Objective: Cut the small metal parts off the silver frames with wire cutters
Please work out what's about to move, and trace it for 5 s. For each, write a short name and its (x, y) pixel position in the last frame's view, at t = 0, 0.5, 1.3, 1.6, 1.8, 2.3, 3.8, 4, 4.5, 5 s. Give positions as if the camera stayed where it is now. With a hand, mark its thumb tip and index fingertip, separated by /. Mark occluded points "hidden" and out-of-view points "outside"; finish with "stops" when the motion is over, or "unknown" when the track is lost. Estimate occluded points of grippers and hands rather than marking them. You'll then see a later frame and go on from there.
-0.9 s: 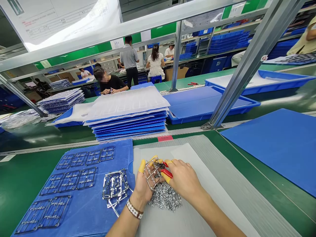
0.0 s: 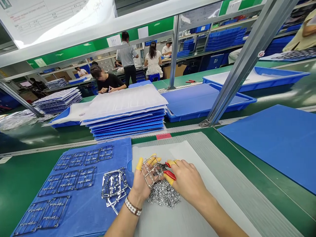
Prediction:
red-handled wire cutters: (168, 172) (165, 175) (163, 176) (158, 179) (158, 179) (158, 180) hidden (181, 177) (172, 180) (162, 181)
silver frame with small parts: (152, 171) (149, 169) (146, 167) (146, 167) (147, 168) (146, 167) hidden hidden hidden hidden
silver frame with small parts: (106, 153) (106, 153) (106, 153) (106, 153) (106, 153) (106, 153) (104, 155) (105, 149) (149, 173) (153, 175)
left hand: (143, 157)/(156, 156) (141, 157)/(153, 154) (135, 156)/(147, 152) (138, 156)/(148, 152) (137, 156)/(147, 152) (137, 157)/(147, 152) (110, 161)/(112, 142) (112, 154)/(111, 138) (136, 158)/(150, 151) (146, 162)/(155, 156)
right hand: (170, 172)/(169, 166) (167, 175)/(168, 171) (167, 175)/(165, 171) (161, 179)/(160, 174) stops

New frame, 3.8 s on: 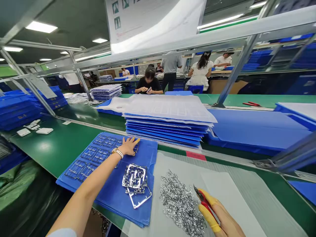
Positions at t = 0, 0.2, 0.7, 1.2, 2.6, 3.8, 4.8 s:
red-handled wire cutters: hidden (215, 209) (204, 206) (188, 199) (193, 194) (194, 199) (184, 202)
silver frame with small parts: (132, 147) (136, 142) (180, 184) (182, 188) (184, 189) (180, 184) (175, 181)
left hand: (136, 154)/(141, 139) (140, 149)/(142, 134) (167, 163)/(182, 163) (175, 172)/(186, 171) (175, 172)/(189, 175) (170, 168)/(183, 170) (165, 166)/(176, 165)

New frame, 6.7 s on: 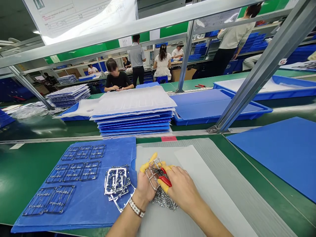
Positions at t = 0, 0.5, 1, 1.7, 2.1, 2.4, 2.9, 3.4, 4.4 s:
red-handled wire cutters: (164, 178) (163, 177) (164, 179) (162, 177) (167, 176) (170, 174) (170, 173) (168, 166) (176, 168)
left hand: (150, 161)/(156, 154) (149, 161)/(157, 157) (150, 162)/(158, 157) (151, 160)/(163, 158) (148, 159)/(161, 159) (148, 160)/(161, 161) (148, 160)/(161, 161) (142, 161)/(161, 168) (127, 145)/(133, 143)
right hand: (163, 177)/(162, 171) (162, 178)/(163, 174) (166, 177)/(165, 171) (169, 176)/(165, 173) (168, 175)/(167, 170) (171, 174)/(170, 169) (171, 173)/(168, 165) (162, 167)/(162, 162) (167, 168)/(167, 162)

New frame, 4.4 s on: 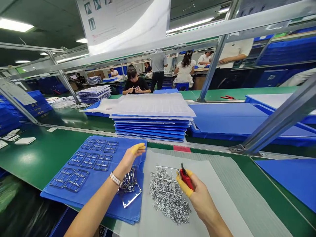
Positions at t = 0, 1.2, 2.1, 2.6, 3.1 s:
red-handled wire cutters: (186, 178) (178, 182) (176, 187) (174, 186) (170, 190)
silver frame with small parts: (168, 180) (165, 180) (162, 176) (162, 176) (160, 174)
left hand: (139, 146)/(145, 145) (161, 166)/(172, 168) (157, 163)/(167, 163) (158, 165)/(165, 162) (153, 161)/(163, 159)
right hand: (177, 176)/(177, 171) (179, 183)/(179, 178) (179, 187)/(179, 186) (178, 187)/(178, 184) (175, 192)/(173, 186)

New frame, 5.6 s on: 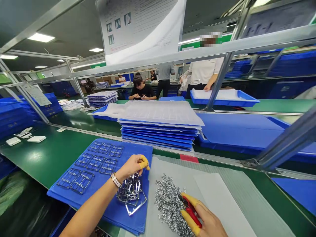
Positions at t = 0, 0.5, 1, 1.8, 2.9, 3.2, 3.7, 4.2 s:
red-handled wire cutters: (190, 210) (189, 201) (185, 186) (194, 193) (177, 189) (183, 190) (187, 199) (185, 198)
small metal part: (148, 165) (168, 182) (172, 184) (168, 180) (171, 180) (169, 181) (172, 185) (173, 185)
left hand: (149, 162)/(147, 165) (171, 182)/(167, 184) (174, 186)/(171, 188) (170, 182)/(170, 183) (172, 182)/(171, 182) (167, 178)/(168, 180) (172, 184)/(172, 184) (171, 185)/(172, 184)
right hand: (184, 207)/(181, 194) (185, 200)/(181, 191) (177, 185)/(176, 183) (185, 189)/(184, 184) (170, 183)/(170, 177) (176, 189)/(176, 181) (183, 198)/(179, 187) (182, 198)/(177, 188)

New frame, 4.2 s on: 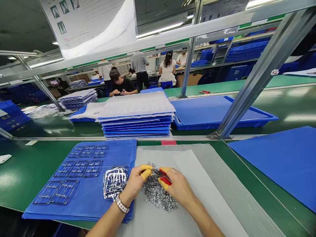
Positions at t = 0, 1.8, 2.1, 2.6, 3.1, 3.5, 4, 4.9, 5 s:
red-handled wire cutters: (164, 178) (183, 169) (180, 169) (175, 166) (183, 169) (179, 183) (178, 185) (164, 173) (165, 173)
silver frame with small parts: (93, 169) (93, 169) (88, 171) (90, 158) (147, 179) (166, 177) (172, 176) (155, 169) (155, 169)
left hand: (151, 170)/(153, 169) (105, 171)/(110, 154) (94, 177)/(105, 159) (85, 159)/(85, 146) (135, 165)/(145, 155) (157, 161)/(165, 156) (160, 161)/(170, 157) (151, 158)/(158, 153) (150, 157)/(158, 152)
right hand: (162, 178)/(158, 171) (180, 169)/(177, 166) (183, 171)/(177, 163) (175, 168)/(173, 161) (179, 169)/(178, 163) (177, 182)/(175, 171) (179, 184)/(177, 177) (164, 173)/(166, 172) (164, 173)/(166, 172)

